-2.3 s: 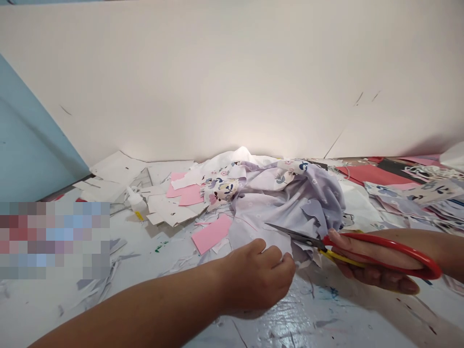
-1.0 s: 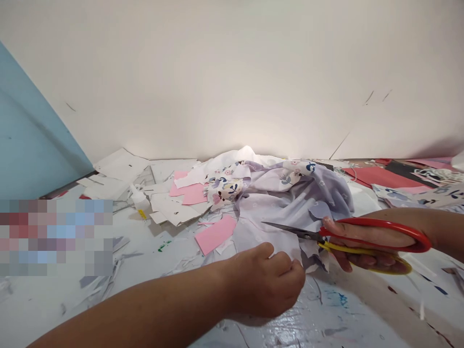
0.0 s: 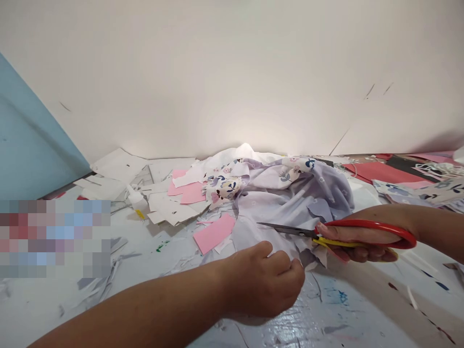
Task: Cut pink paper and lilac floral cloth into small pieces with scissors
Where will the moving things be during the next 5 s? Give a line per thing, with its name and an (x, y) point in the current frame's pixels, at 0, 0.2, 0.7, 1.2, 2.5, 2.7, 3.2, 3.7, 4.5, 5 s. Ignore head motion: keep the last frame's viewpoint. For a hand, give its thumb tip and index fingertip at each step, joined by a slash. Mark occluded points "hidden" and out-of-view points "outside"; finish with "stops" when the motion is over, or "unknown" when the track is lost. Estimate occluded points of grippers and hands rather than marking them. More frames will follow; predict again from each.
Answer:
red and yellow scissors: (335, 236) (331, 233) (327, 232) (326, 233) (311, 228) (310, 228) (311, 229) (318, 229) (352, 249) (350, 251)
small lilac cloth piece: (267, 238) (266, 237) (267, 237) (267, 236) (271, 242) (264, 250) (268, 247) (268, 248) (264, 251) (265, 251)
left hand: (291, 292)/(297, 273) (291, 293)/(297, 272) (291, 291)/(293, 275) (286, 283)/(293, 281) (271, 262)/(281, 261) (238, 221)/(241, 223) (245, 279)/(246, 270) (245, 284)/(246, 277) (298, 318)/(300, 298) (300, 321)/(301, 298)
right hand: (310, 225)/(350, 261) (307, 221)/(347, 261) (305, 220)/(352, 264) (307, 222)/(350, 265) (295, 219)/(318, 251) (294, 217)/(318, 251) (297, 224)/(321, 253) (306, 229)/(339, 255) (350, 269)/(358, 266) (342, 264)/(358, 269)

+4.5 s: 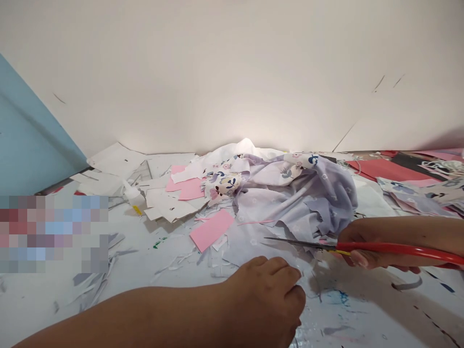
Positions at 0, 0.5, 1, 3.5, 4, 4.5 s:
red and yellow scissors: (355, 249) (353, 251) (353, 251) (345, 264) (334, 258) (324, 252)
left hand: (297, 320)/(299, 298) (299, 322)/(301, 299) (298, 321)/(299, 298) (297, 318)/(301, 289) (297, 318)/(305, 292) (297, 318)/(303, 288)
right hand: (353, 270)/(362, 267) (344, 264)/(361, 269) (341, 248)/(366, 276) (336, 276)/(349, 272) unknown

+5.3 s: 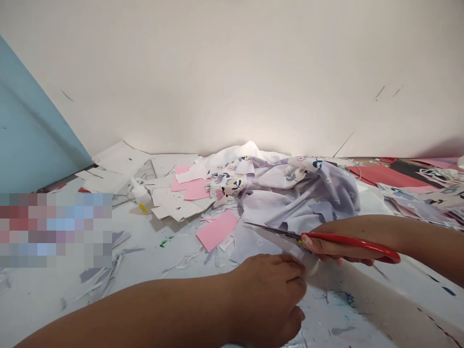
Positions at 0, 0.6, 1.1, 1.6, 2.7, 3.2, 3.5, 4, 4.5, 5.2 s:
red and yellow scissors: (318, 241) (304, 235) (293, 232) (293, 230) hidden (294, 228) (298, 225) (319, 219) stops
pink paper rectangle: (218, 230) (218, 230) (218, 230) (218, 230) (204, 229) (211, 237) (224, 217) (249, 244) (270, 240) (277, 252)
small lilac cloth piece: (265, 246) (262, 246) (260, 245) (269, 259) stops
left hand: (308, 319)/(308, 290) (306, 316)/(304, 291) (306, 315)/(302, 290) (236, 258)/(235, 245) (224, 263)/(229, 255) (206, 246)/(203, 237) (215, 218)/(205, 219) (240, 244)/(230, 243) (254, 227)/(252, 235) (271, 237)/(263, 238)
right hand: (303, 243)/(337, 263) (294, 235)/(325, 261) (277, 224)/(312, 252) (277, 219)/(310, 251) unknown

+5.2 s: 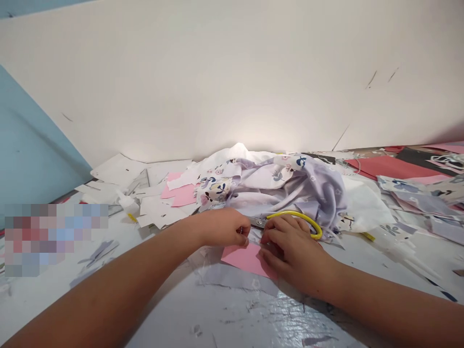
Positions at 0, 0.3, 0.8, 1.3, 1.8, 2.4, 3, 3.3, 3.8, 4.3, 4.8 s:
pink paper rectangle: (247, 258) (247, 256) (245, 251) (239, 240) (234, 240) (235, 238) (235, 236) (234, 234) stops
small lilac cloth piece: (241, 276) (241, 275) (240, 274) (235, 263) (230, 266) (230, 263) (230, 257) (231, 257) (233, 255) stops
left hand: (246, 242)/(241, 242) (232, 240)/(235, 239) (223, 246)/(218, 241) (225, 237)/(219, 225) (222, 236)/(215, 223) (220, 233)/(214, 225) (220, 230)/(213, 224) (219, 227)/(212, 225) (219, 226)/(213, 227) (218, 223)/(212, 229) (218, 225)/(216, 228)
right hand: (264, 248)/(265, 250) (262, 249)/(266, 252) (262, 243)/(265, 242) (255, 238)/(256, 230) (252, 236)/(263, 230) (254, 232)/(256, 225) (255, 231)/(256, 223) (255, 227)/(258, 225) (255, 228)/(263, 226) stops

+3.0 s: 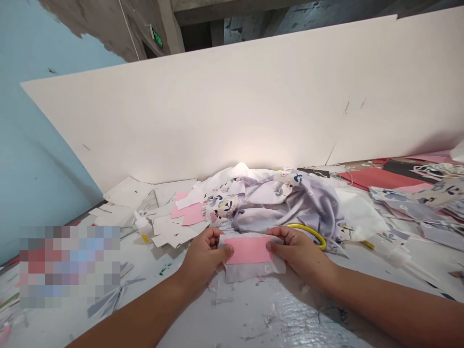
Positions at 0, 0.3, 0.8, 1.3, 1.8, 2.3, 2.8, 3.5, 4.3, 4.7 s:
small lilac cloth piece: (246, 269) (247, 268) (249, 266) (249, 266) (249, 266) (249, 263) (247, 266) (254, 275) (250, 269) (250, 270)
right hand: (265, 243)/(265, 236) (265, 240)/(267, 238) (265, 240)/(272, 238) (266, 242)/(273, 238) (266, 242)/(274, 238) (268, 237)/(274, 236) (265, 240)/(264, 231) (274, 249)/(263, 242) (264, 237)/(263, 241) (264, 238)/(263, 241)

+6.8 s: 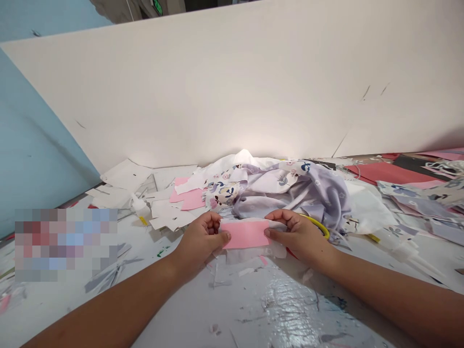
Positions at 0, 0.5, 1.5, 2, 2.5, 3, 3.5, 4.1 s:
small lilac cloth piece: (248, 253) (248, 256) (246, 251) (246, 252) (246, 243) (245, 238) stops
left hand: (233, 233)/(224, 226) (233, 239)/(228, 237) (232, 230)/(221, 234) (232, 232)/(216, 230) (233, 239)/(228, 225) (233, 235)/(229, 223) (231, 228)/(229, 221) (228, 224)/(227, 217)
right hand: (266, 230)/(267, 221) (265, 231)/(264, 221) (264, 232)/(260, 223) (263, 231)/(262, 232) (264, 237)/(262, 227) (262, 232)/(263, 231) (263, 234)/(264, 228) (264, 227)/(271, 233)

